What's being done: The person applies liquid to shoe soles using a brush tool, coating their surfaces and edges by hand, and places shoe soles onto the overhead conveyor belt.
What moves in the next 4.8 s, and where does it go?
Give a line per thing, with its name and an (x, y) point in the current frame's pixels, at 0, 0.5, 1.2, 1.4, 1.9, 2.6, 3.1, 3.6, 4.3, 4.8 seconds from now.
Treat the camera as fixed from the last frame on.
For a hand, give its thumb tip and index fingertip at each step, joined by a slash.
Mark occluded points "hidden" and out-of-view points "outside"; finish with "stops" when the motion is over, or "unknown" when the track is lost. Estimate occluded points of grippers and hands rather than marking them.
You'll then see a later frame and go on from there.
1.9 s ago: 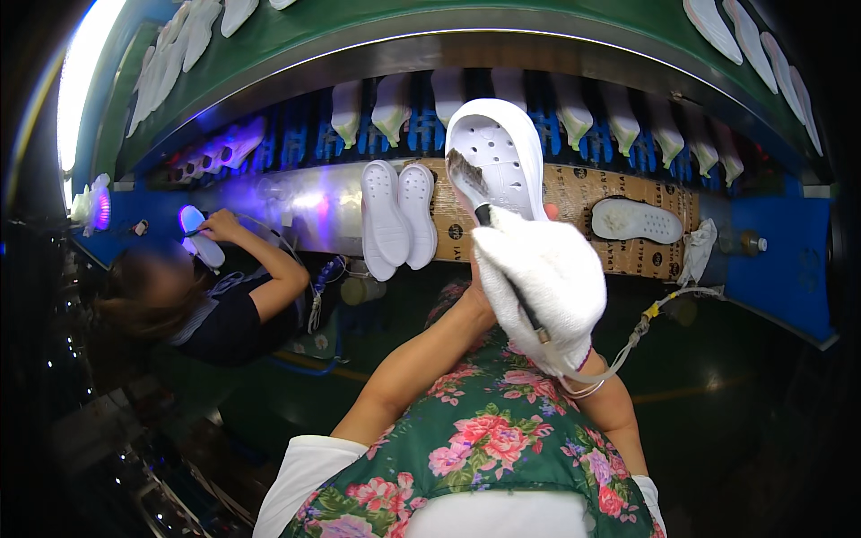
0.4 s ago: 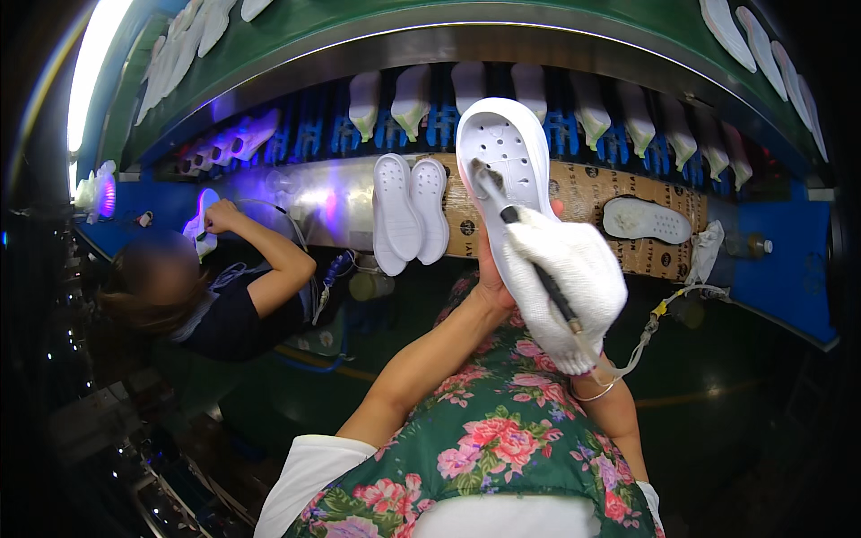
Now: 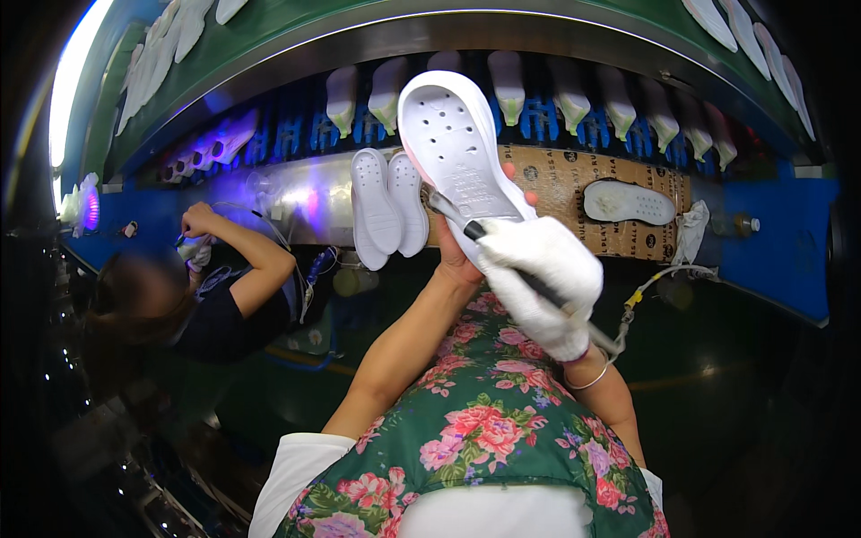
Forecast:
brush with feed tube: (478, 233) (485, 251) (479, 295) (501, 264) (487, 287) (647, 275) (566, 258) (548, 236) (544, 219) (470, 229)
white shoe sole: (464, 168) (469, 154) (512, 156) (537, 173) (519, 162) (601, 111) outside stops
white shoe sole: hidden hidden hidden hidden hidden outside outside outside (371, 226) (457, 276)
left hand: (419, 183)/(499, 159) (407, 162)/(501, 141) (419, 148)/(528, 142) (426, 151)/(533, 155) (436, 139)/(531, 144) (517, 111)/(608, 89) outside outside (309, 172)/(320, 152) (413, 235)/(492, 235)
right hand: (501, 254)/(501, 230) (499, 277)/(492, 265) (497, 321)/(488, 311) (509, 302)/(502, 290) (506, 298)/(503, 281) (649, 286)/(658, 272) (573, 263)/(577, 250) (558, 241)/(560, 226) (566, 229)/(558, 203) (486, 246)/(486, 224)

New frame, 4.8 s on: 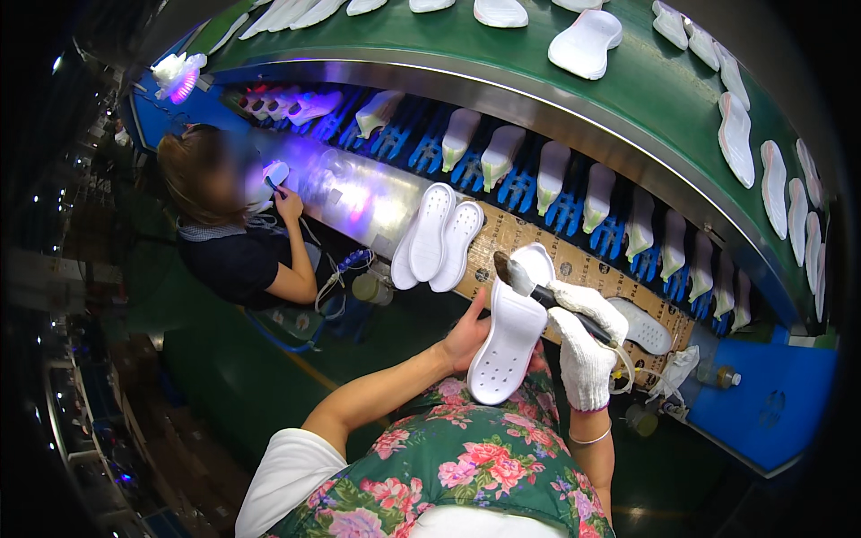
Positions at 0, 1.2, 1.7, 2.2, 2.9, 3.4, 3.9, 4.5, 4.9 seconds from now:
brush with feed tube: (543, 295) (503, 288) (513, 279) (479, 312) (488, 312) (492, 310) (489, 319) (507, 319) (523, 314)
white shoe sole: (511, 327) (509, 277) (486, 252) (481, 228) (505, 220) (542, 249) (544, 283) (535, 282) (540, 263)
left hand: (478, 281)/(538, 310) (464, 249)/(531, 247) (425, 222)/(518, 236) (419, 198)/(522, 234) (441, 177)/(534, 214) (511, 193)/(555, 259) (577, 260)/(553, 281) (582, 272)/(553, 274) (574, 232)/(557, 262)
right hand: (550, 312)/(557, 297) (518, 309)/(518, 298) (506, 318)/(506, 297) (487, 335)/(485, 316) (489, 341)/(491, 322) (490, 349)/(487, 327) (491, 352)/(487, 336) (515, 340)/(515, 325) (530, 334)/(535, 317)

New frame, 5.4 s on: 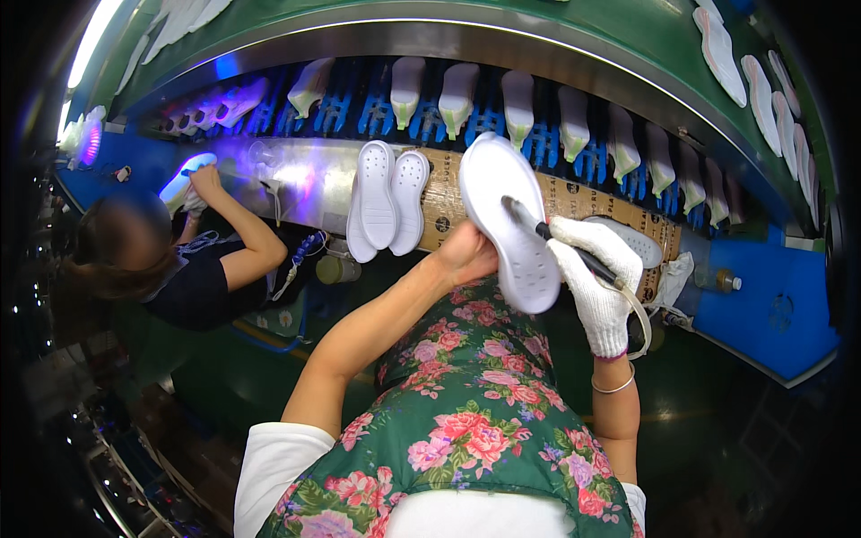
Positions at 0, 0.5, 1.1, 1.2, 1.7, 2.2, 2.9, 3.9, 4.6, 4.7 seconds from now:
brush with feed tube: (545, 231) (537, 249) (536, 201) (515, 213) (539, 209) (495, 242) (519, 271) (500, 283) (586, 272) (622, 292)
white shoe sole: (511, 222) (508, 219) (520, 211) (517, 208) (512, 192) (498, 167) (519, 160) (569, 180) (561, 191) (597, 181)
left hand: (502, 198)/(536, 204) (433, 201)/(508, 192) (475, 213)/(543, 214) (473, 214)/(541, 214) (455, 179)/(536, 177) (443, 160)/(536, 168) (439, 150)/(535, 148) (472, 126)/(567, 149) (497, 158)/(562, 175) (531, 166)/(596, 165)
right hand: (558, 248)/(562, 229) (542, 270)/(549, 254) (526, 256)/(528, 220) (521, 256)/(524, 222) (527, 252)/(532, 230) (508, 273)/(508, 256) (518, 292)/(518, 276) (511, 306)/(515, 288) (596, 285)/(606, 265) (621, 303)/(630, 285)

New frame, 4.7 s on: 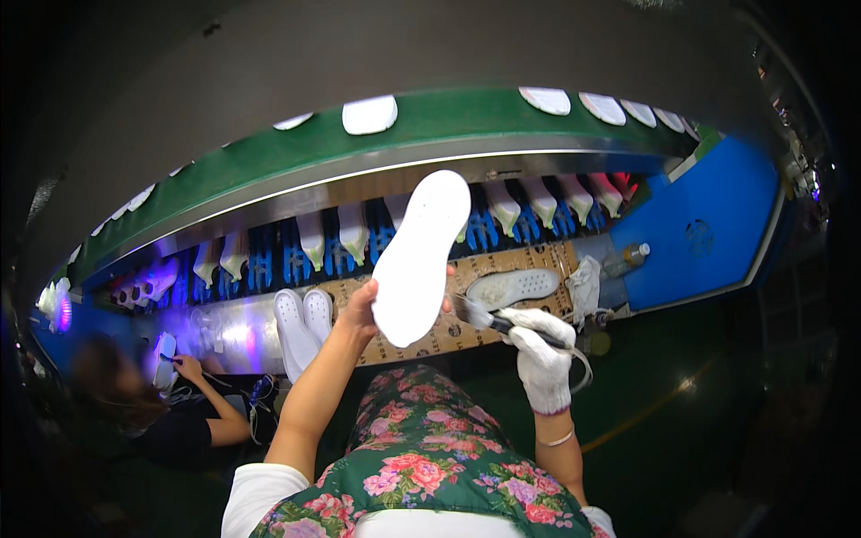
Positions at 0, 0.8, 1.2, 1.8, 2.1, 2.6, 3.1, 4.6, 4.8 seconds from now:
brush with feed tube: (502, 325) (449, 337) (455, 321) (389, 335) (384, 292) (374, 301) (351, 349) (355, 365) (352, 377)
white shoe sole: (420, 258) (471, 91) stops
white shoe sole: (370, 116) (357, 112) (286, 303) (387, 360) (383, 340) (375, 336) (354, 325) (327, 294) (338, 293)
left hand: (369, 271)/(436, 242) (340, 147)/(331, 134) (213, 277)/(215, 259) (339, 343)/(417, 345) (335, 327)/(407, 305) (332, 325)/(401, 305) (309, 317)/(374, 287) (275, 285)/(357, 272) (285, 279)/(369, 277)
right hand: (506, 334)/(505, 317) (460, 339)/(460, 327) (468, 324)/(459, 304) (404, 345)/(400, 327) (397, 312)/(389, 299) (390, 326)/(382, 314) (374, 363)/(359, 354) (372, 388)/(357, 380) (373, 401)/(357, 391)

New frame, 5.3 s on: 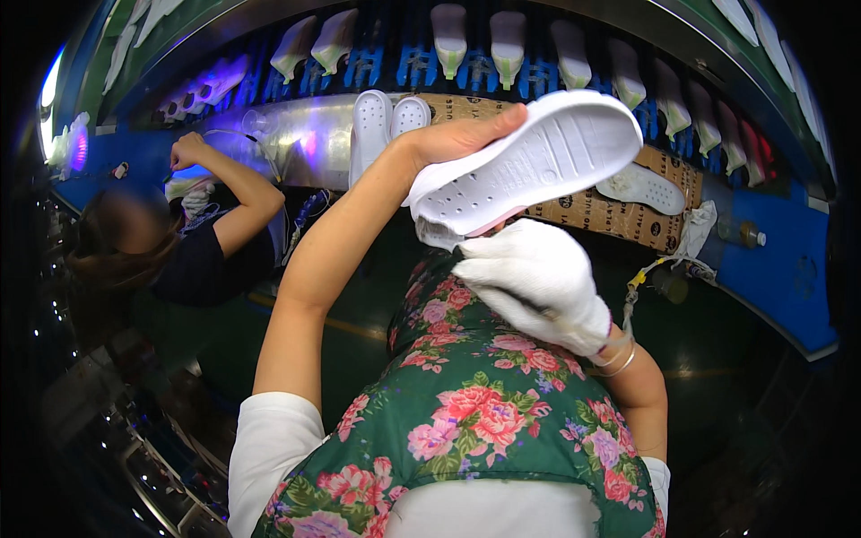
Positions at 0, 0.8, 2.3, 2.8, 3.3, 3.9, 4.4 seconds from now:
brush with feed tube: (461, 249) (492, 227) (558, 182) (547, 114) (517, 119) (511, 148) (524, 160)
white shoe sole: (525, 164) (519, 171) (521, 143) (511, 135) (514, 118) (511, 96) (482, 65)
left hand: (526, 102)/(547, 152) (574, 133)/(535, 138) (443, 135)/(518, 120) (442, 136)/(543, 124) (466, 135)/(550, 133) (436, 99)/(538, 89) (403, 74)/(531, 72)
right hand: (486, 280)/(475, 265) (512, 253)/(505, 232) (567, 204)/(574, 182) (553, 183)/(557, 148) (523, 176)/(531, 135) (525, 188)/(523, 169) (529, 209)/(527, 185)

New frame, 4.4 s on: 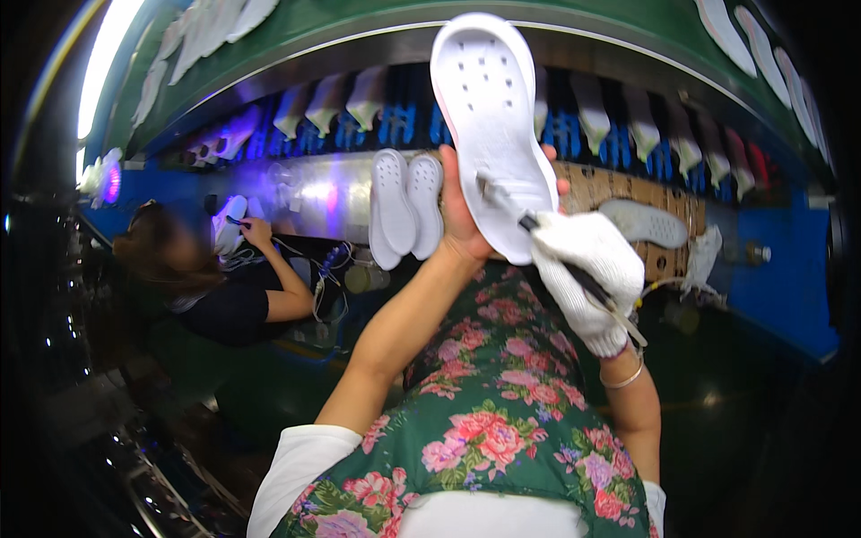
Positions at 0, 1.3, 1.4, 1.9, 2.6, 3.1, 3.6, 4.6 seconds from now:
brush with feed tube: (530, 223) (529, 261) (519, 279) (578, 268) (590, 264) (635, 242) (518, 240) (481, 218)
white shoe sole: (494, 139) (584, 182) (569, 172) (554, 182) (685, 7) stops
white shoe sole: outside outside outside outside outside (389, 153) (493, 292) (483, 242)
left hand: (428, 147)/(537, 139) (488, 136)/(573, 161) (490, 138)/(568, 159) (469, 168)/(553, 168) outside (296, 121)/(297, 99) (455, 244)/(525, 262) (423, 214)/(504, 198)
right hand: (536, 265)/(532, 245) (535, 295)/(536, 275) (542, 289)/(542, 267) (596, 285)/(602, 265) (599, 272)/(602, 259) (647, 252)/(646, 231) (531, 256)/(532, 235) (495, 251)/(488, 235)

